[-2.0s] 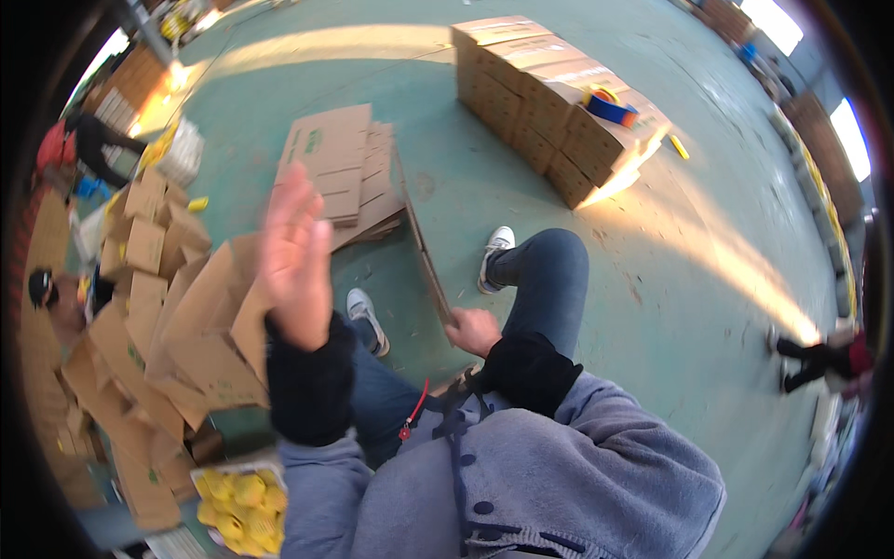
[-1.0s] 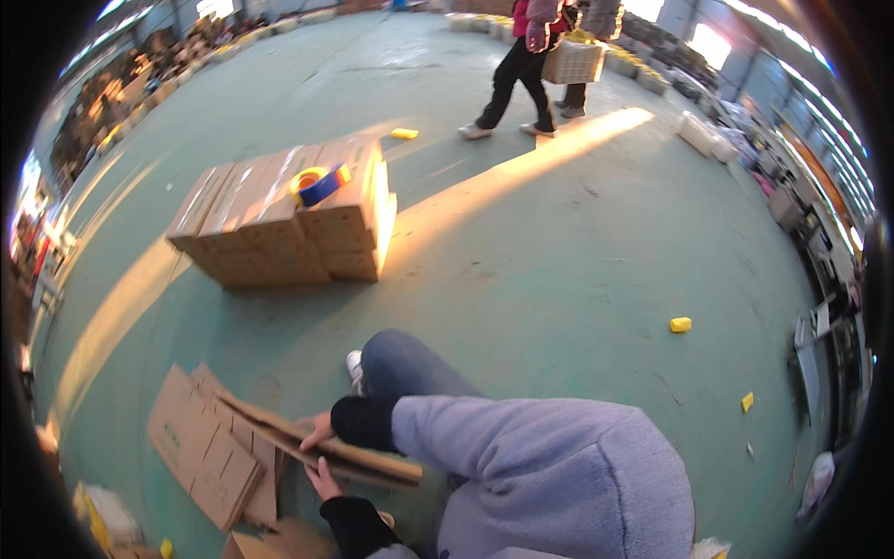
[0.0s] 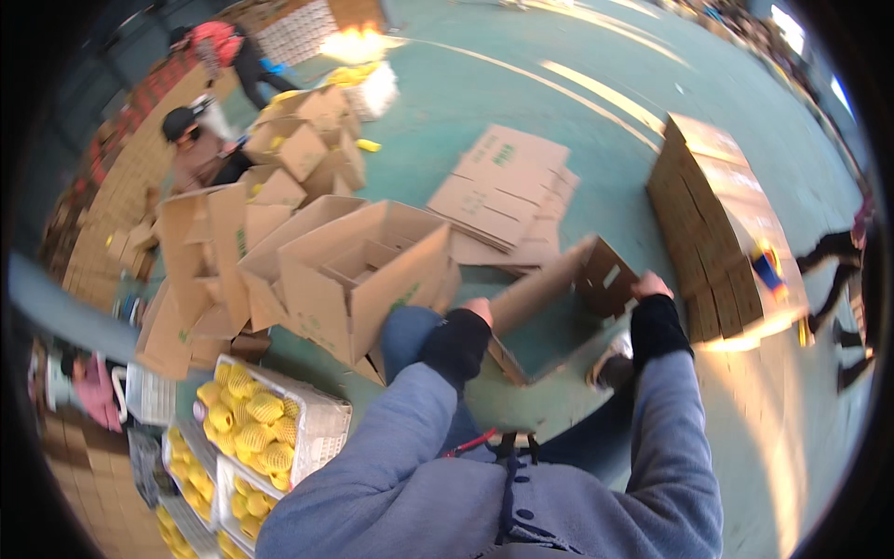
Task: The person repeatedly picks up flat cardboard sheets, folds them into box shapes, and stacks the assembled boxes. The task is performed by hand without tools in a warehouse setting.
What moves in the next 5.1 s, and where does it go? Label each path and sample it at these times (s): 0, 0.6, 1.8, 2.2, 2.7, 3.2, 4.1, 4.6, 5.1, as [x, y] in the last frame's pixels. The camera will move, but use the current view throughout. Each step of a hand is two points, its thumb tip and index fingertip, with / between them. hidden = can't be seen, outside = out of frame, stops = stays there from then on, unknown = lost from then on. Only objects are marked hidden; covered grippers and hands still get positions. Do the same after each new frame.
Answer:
brown cardboard box with green print: [562, 307] [531, 313] [535, 355] [526, 354] [515, 362] [541, 338] [552, 321] [552, 320] [544, 326]
left hand: [483, 310]/[482, 311] [472, 295]/[469, 293] [561, 333]/[573, 350] [566, 336]/[569, 355] [504, 350]/[519, 337] [487, 369]/[487, 363] [511, 366]/[510, 355] [504, 362]/[524, 340] [509, 377]/[522, 346]
right hand: [633, 287]/[643, 277] [582, 339]/[588, 319] [567, 335]/[580, 313] [577, 342]/[602, 324] [587, 338]/[597, 316] [576, 289]/[577, 266] [500, 359]/[504, 347] [532, 354]/[542, 350] [561, 310]/[580, 262]

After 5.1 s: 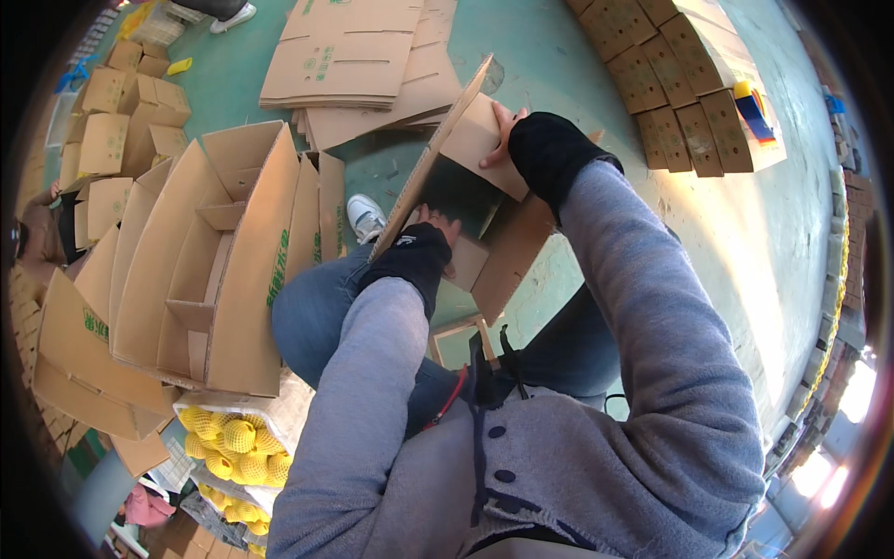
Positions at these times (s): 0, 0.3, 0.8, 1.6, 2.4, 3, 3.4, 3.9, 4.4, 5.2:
brown cardboard box with green print: [472, 193] [480, 202] [481, 193] [461, 192] [462, 192] [474, 199] [486, 195] [484, 201] [482, 203] [465, 209]
left hand: [452, 274]/[452, 225] [452, 278]/[446, 236] [449, 275]/[444, 236] [456, 235]/[459, 220] [455, 222]/[448, 226] [483, 171]/[498, 142] [504, 142]/[521, 128] [506, 143]/[524, 127] [497, 165]/[501, 153] [420, 235]/[436, 217]
right hand: [487, 166]/[495, 95] [506, 127]/[492, 101] [530, 155]/[500, 122] [510, 214]/[517, 191] [493, 249]/[481, 202] [505, 235]/[484, 203] [498, 234]/[484, 204] [499, 235]/[498, 203] [495, 223]/[484, 199] [478, 266]/[443, 256]

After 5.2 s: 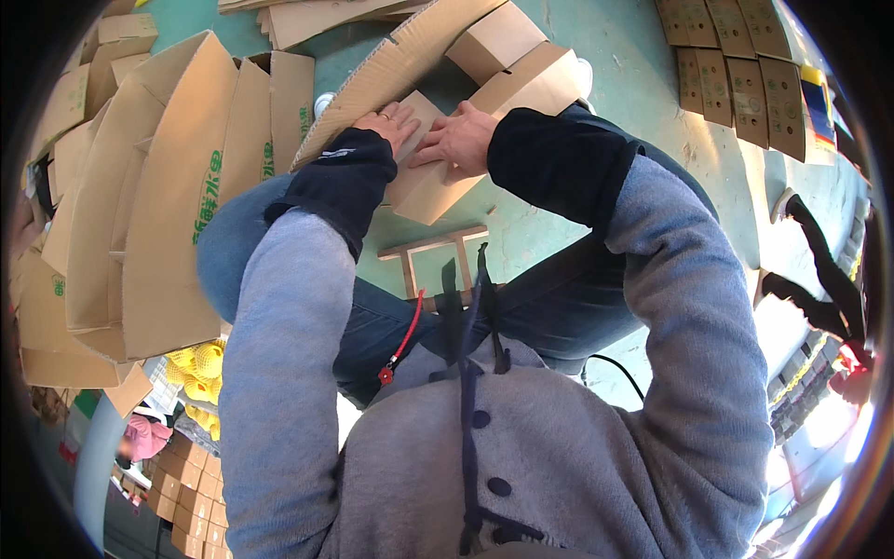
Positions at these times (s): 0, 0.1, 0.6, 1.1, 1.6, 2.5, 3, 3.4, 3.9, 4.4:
brown cardboard box with green print: [447, 112] [450, 114] [453, 111] [457, 111] [452, 98] [495, 101] [471, 129] [454, 112] [463, 121] [462, 108]
left hand: [392, 139]/[413, 119] [387, 133]/[411, 108] [414, 147]/[421, 107] [398, 141]/[398, 127] [429, 145]/[423, 134] [456, 117]/[444, 113] [476, 225]/[456, 181] [444, 154]/[421, 143] [447, 154]/[430, 152] [428, 158]/[422, 135]
right hand: [455, 181]/[414, 166] [454, 182]/[417, 165] [460, 184]/[422, 170] [460, 185]/[430, 169] [425, 146]/[431, 132] [438, 182]/[444, 142] [575, 150]/[543, 127] [541, 99]/[522, 75] [476, 149]/[467, 120] [465, 148]/[462, 112]

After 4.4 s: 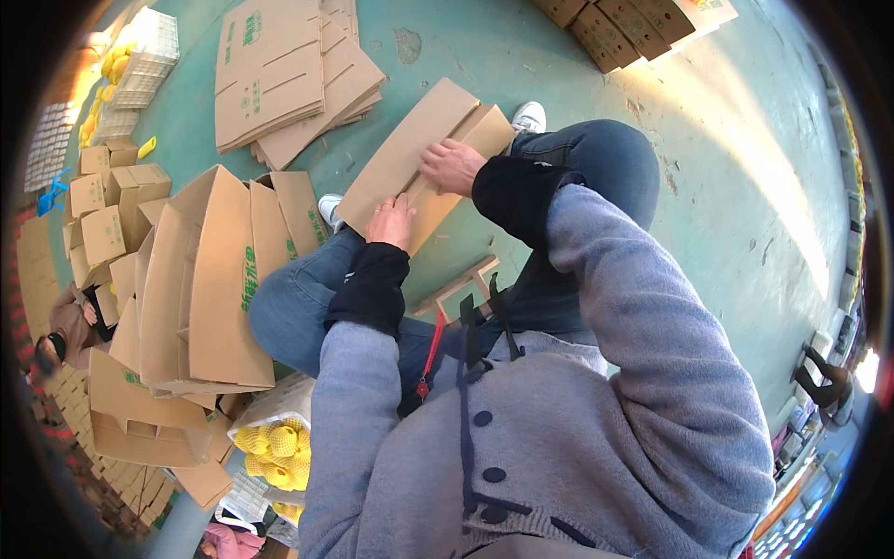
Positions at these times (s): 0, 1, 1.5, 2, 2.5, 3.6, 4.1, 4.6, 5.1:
brown cardboard box with green print: [423, 165] [425, 161] [431, 162] [350, 52] [247, 458] [250, 539] [165, 502] [187, 452] hidden
left hand: [414, 213]/[403, 198] [410, 186]/[377, 169] [350, 181]/[335, 193] [316, 274]/[265, 248] [366, 515]/[308, 470] [337, 533]/[330, 527] [195, 518]/[194, 513] [161, 467]/[168, 464] [132, 499]/[135, 499]
right hand: [439, 194]/[425, 168] [438, 130]/[443, 103] [457, 96]/[485, 79] outside [160, 306]/[126, 281] [251, 239]/[250, 229] [348, 189]/[348, 192] [353, 196]/[358, 201] [329, 97]/[350, 91]

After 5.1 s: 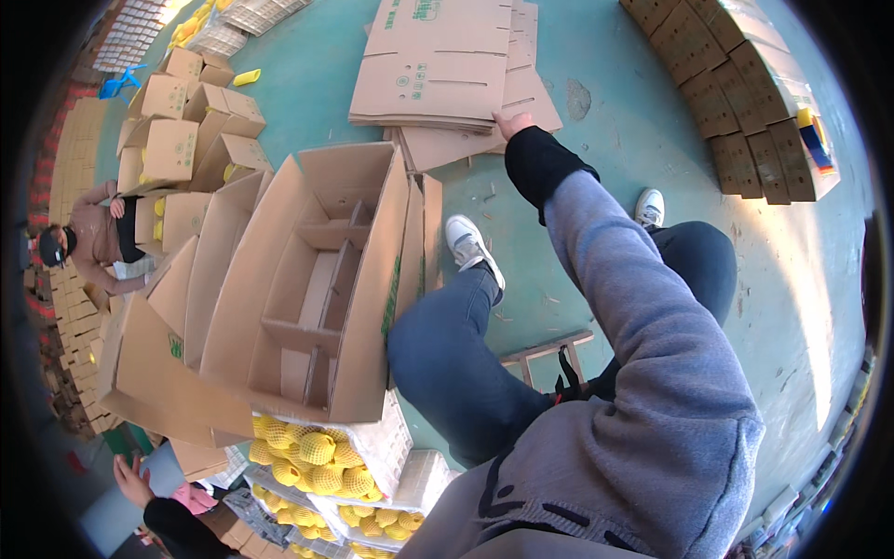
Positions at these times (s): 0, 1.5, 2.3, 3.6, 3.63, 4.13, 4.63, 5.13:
brown cardboard box with green print: [433, 59] [597, 211] [624, 236] [576, 261] [578, 255] [584, 249] [568, 247] [586, 274]
left hand: [114, 454]/[115, 452] [603, 219]/[565, 181] [517, 215]/[519, 193] [632, 218]/[616, 223] [624, 220]/[613, 225] [597, 202]/[611, 211] [615, 246]/[597, 249] [479, 332]/[513, 315]
right hand: [492, 117]/[510, 120] [573, 184]/[600, 134] [710, 206]/[711, 207] [622, 245]/[633, 200] [627, 241]/[637, 201] [626, 236]/[641, 188] [614, 220]/[638, 185] [614, 195]/[620, 162]

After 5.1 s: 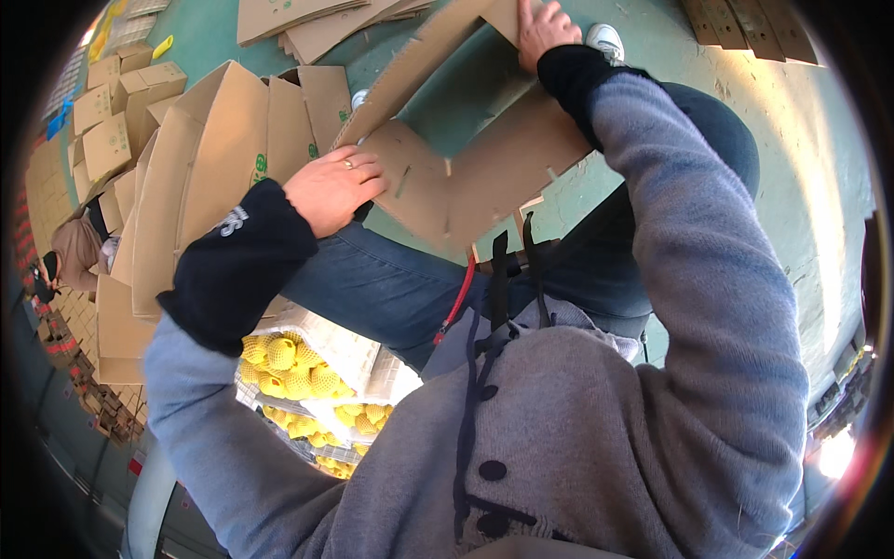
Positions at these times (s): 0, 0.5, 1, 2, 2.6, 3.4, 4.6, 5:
brown cardboard box with green print: [461, 119] [473, 112] [458, 102] [481, 91] [454, 73] [451, 73] [493, 54] [495, 46]
left hand: [345, 207]/[383, 181] [443, 157]/[408, 130] [420, 188]/[428, 145] [463, 143]/[448, 127] [444, 104]/[450, 99] [472, 125]/[466, 93] [434, 106]/[421, 109] [446, 157]/[410, 117]
right hand: [527, 33]/outside [520, 25]/outside [517, 31]/outside [547, 155]/[542, 122] [475, 95]/[502, 79] [468, 95]/[493, 78] [408, 69]/[431, 63] [516, 88]/[490, 75]

